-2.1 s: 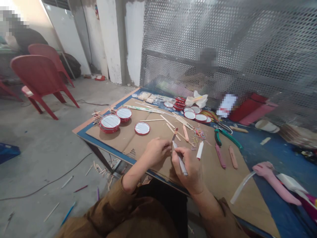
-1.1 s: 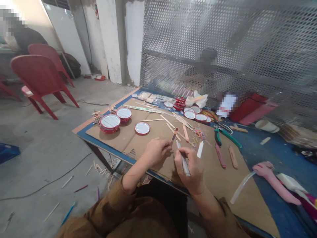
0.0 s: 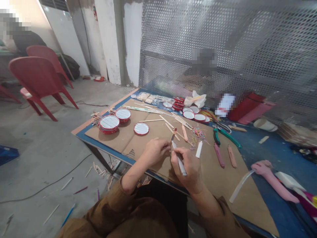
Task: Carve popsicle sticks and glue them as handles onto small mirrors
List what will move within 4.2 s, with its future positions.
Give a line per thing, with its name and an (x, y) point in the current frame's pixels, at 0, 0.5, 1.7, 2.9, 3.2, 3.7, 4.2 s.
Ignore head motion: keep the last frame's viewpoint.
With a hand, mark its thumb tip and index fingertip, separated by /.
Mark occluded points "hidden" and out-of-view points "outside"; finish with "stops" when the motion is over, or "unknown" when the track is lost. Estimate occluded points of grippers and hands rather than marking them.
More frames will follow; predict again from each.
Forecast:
gray craft knife: (179, 159) (180, 157) (183, 158) (183, 159) (180, 158) (183, 158) (188, 156)
right hand: (173, 154)/(173, 152) (174, 153)/(174, 149) (177, 152)/(178, 150) (177, 153)/(177, 150) (174, 153)/(174, 151) (177, 153)/(177, 149) (180, 152)/(177, 149)

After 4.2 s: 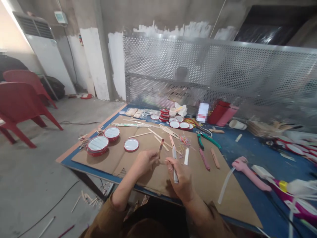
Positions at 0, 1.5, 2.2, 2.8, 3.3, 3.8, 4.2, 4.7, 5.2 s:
red-tipped popsicle stick: (160, 147) (161, 147) (161, 147) (161, 146) (160, 147) (160, 145) (159, 145) (160, 144) (161, 155)
gray craft knife: (175, 165) (181, 149) (177, 167) (167, 165) (177, 167) (198, 163) stops
right hand: (167, 163)/(165, 161) (175, 145)/(174, 145) (171, 163)/(168, 154) (165, 165)/(164, 159) (174, 166)/(171, 159) (206, 162)/(194, 154) (161, 161)/(158, 162) (156, 159)/(157, 161) (162, 162)/(162, 156)

